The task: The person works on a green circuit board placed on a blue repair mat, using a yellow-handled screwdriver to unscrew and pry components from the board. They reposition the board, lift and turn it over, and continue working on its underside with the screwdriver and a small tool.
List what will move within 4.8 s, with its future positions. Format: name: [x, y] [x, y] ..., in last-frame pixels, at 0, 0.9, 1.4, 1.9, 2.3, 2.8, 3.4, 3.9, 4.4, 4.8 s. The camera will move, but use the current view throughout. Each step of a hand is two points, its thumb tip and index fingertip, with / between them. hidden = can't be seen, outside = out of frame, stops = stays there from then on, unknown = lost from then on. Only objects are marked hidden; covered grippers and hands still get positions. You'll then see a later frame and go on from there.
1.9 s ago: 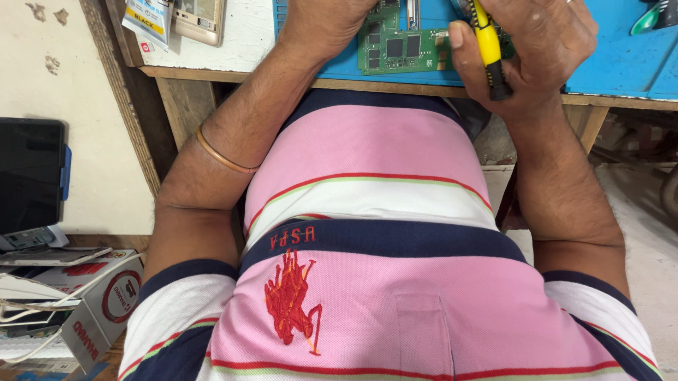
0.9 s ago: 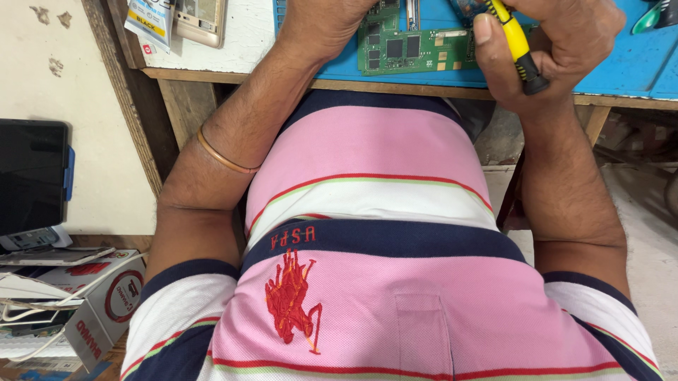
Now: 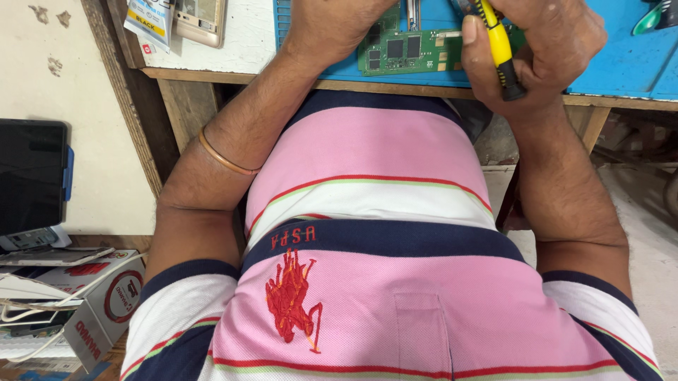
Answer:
yellow and black screwdriver: [493, 21] [510, 13] [520, 24] [577, 7] [545, 9] [540, 9] [540, 11] [546, 11] [540, 8] [537, 8]
small green circuit board with silver shields: hidden hidden hidden hidden [467, 5] [461, 6] [455, 8] [452, 10] [463, 7] [463, 6]
right hand: [480, 22]/[488, 2] [488, 18]/[500, 1] [503, 27]/[512, 4] outside [475, 27]/[500, 5] [466, 32]/[491, 14] [464, 41]/[498, 10] [461, 54]/[506, 6] [465, 51]/[506, 9] [467, 48]/[498, 12]

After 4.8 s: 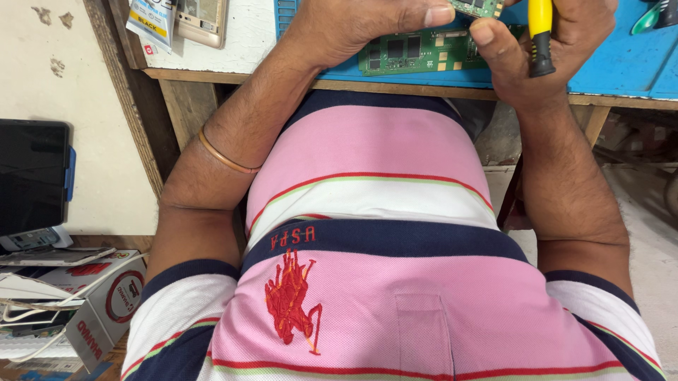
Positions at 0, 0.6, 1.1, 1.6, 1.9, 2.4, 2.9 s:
small green circuit board with silver shields: [465, 3] [469, 2] [469, 1] [459, 2] outside outside outside
left hand: [436, 15]/[422, 11] [436, 11]/[426, 7] [438, 12]/[429, 8] [441, 18]/[432, 10] [444, 23]/[438, 2] [445, 23]/[442, 3] [432, 14]/outside
right hand: [469, 46]/[501, 9] [475, 20]/[489, 16] [473, 26]/[493, 13] [478, 27]/[494, 14] [474, 29]/[499, 0] [471, 31]/outside [447, 11]/outside

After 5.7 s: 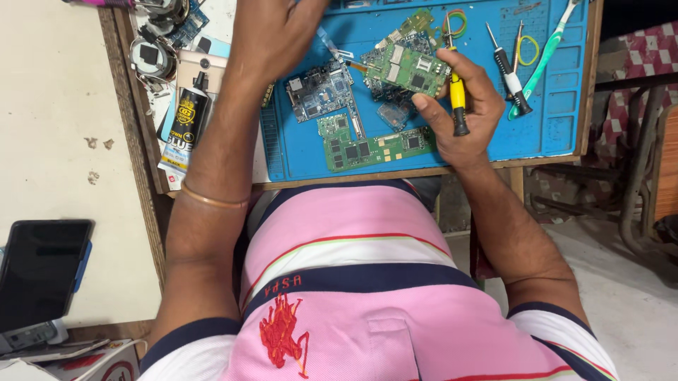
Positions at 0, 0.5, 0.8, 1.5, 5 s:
yellow and black screwdriver: [456, 83] [448, 85] [438, 91] [432, 90] [443, 83]
small green circuit board with silver shields: [407, 69] [399, 77] [392, 86] [387, 85] [395, 70]
right hand: [414, 99]/[444, 55] [409, 103]/[433, 66] [402, 112]/[421, 72] [398, 110]/[416, 69] [404, 103]/[427, 59]

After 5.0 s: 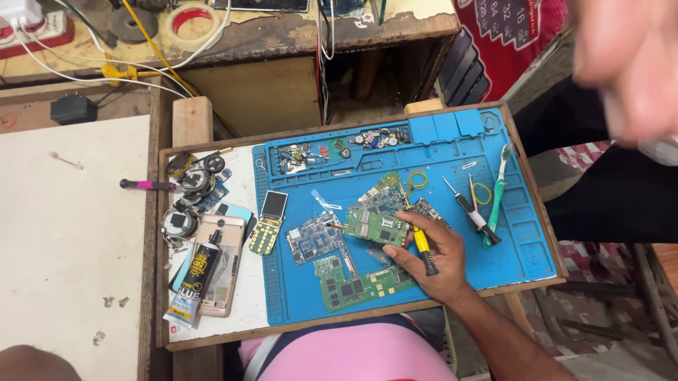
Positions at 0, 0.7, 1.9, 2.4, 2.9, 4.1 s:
yellow and black screwdriver: [418, 233] [424, 225] [411, 233] [432, 254] [419, 256] [407, 245]
small green circuit board with silver shields: [376, 225] [385, 217] [370, 232] [357, 218] [355, 227] [365, 241]
left hand: [39, 371]/outside [213, 324]/[145, 298] [374, 253]/[373, 213] [363, 236]/[354, 203] [368, 244]/[360, 209] [376, 263]/[381, 229]
right hand: [388, 252]/[401, 215] [396, 241]/[408, 207] [385, 253]/[389, 215] [423, 254]/[410, 231] [406, 250]/[398, 234] [386, 246]/[387, 232]

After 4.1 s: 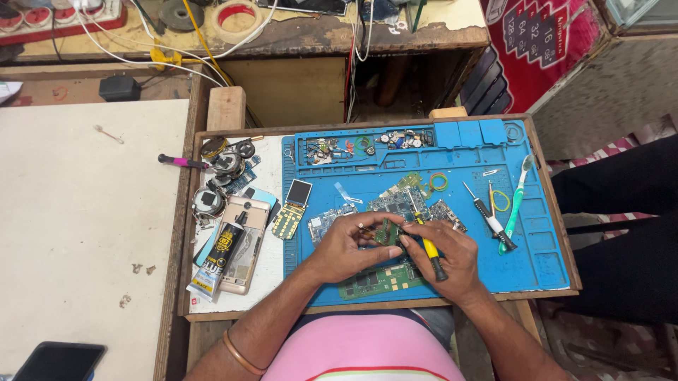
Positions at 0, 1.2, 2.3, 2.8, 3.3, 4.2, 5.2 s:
yellow and black screwdriver: [427, 240] [445, 251] [434, 250] [434, 249] [431, 252] [429, 255] [434, 242]
small green circuit board with silver shields: [386, 233] [378, 212] [376, 218] [377, 217] [381, 223] [379, 223] [377, 215]
left hand: [396, 254]/[402, 223] [383, 230]/[378, 196] [386, 236]/[380, 204] [386, 235]/[380, 202] [389, 241]/[386, 207] [388, 240]/[383, 206] [384, 231]/[380, 201]
right hand: [405, 240]/[409, 226] [436, 250]/[429, 226] [422, 245]/[418, 231] [423, 244]/[420, 230] [419, 247]/[418, 234] [417, 248]/[415, 236] [424, 240]/[419, 226]

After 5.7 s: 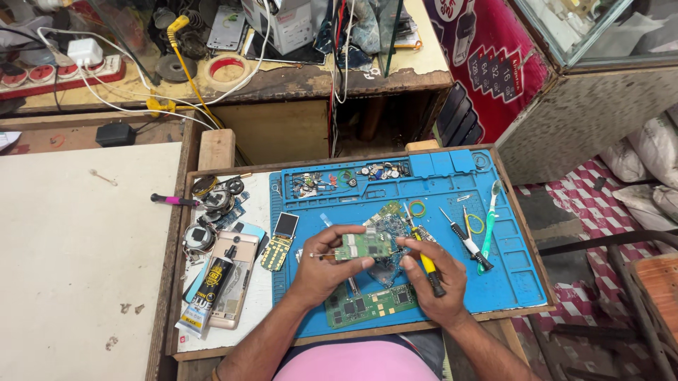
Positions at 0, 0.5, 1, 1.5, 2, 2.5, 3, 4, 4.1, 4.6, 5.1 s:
yellow and black screwdriver: [423, 254] [413, 258] [406, 259] [407, 258] [405, 254] [406, 255] [403, 257] [423, 255] [425, 256] [418, 261] [408, 264]
small green circuit board with silver shields: [363, 247] [373, 261] [373, 262] [372, 262] [369, 259] [370, 258] [371, 255] [350, 233] [349, 233] [350, 232] [356, 238]
left hand: [370, 263]/[366, 232] [374, 282]/[377, 247] [373, 277]/[378, 247] [375, 282]/[376, 249] [374, 278]/[372, 247] [373, 275]/[374, 244] [374, 271]/[374, 241] [361, 248]/[350, 219] [359, 247]/[347, 219] [360, 246]/[349, 216] [364, 253]/[356, 223]
right hand: [406, 261]/[408, 243] [385, 283]/[396, 242] [384, 285]/[389, 244] [383, 285]/[390, 245] [381, 280]/[389, 238] [381, 280]/[390, 237] [380, 277]/[385, 240] [417, 258]/[410, 235] [421, 259]/[410, 239] [411, 264]/[407, 244] [400, 267]/[396, 247]

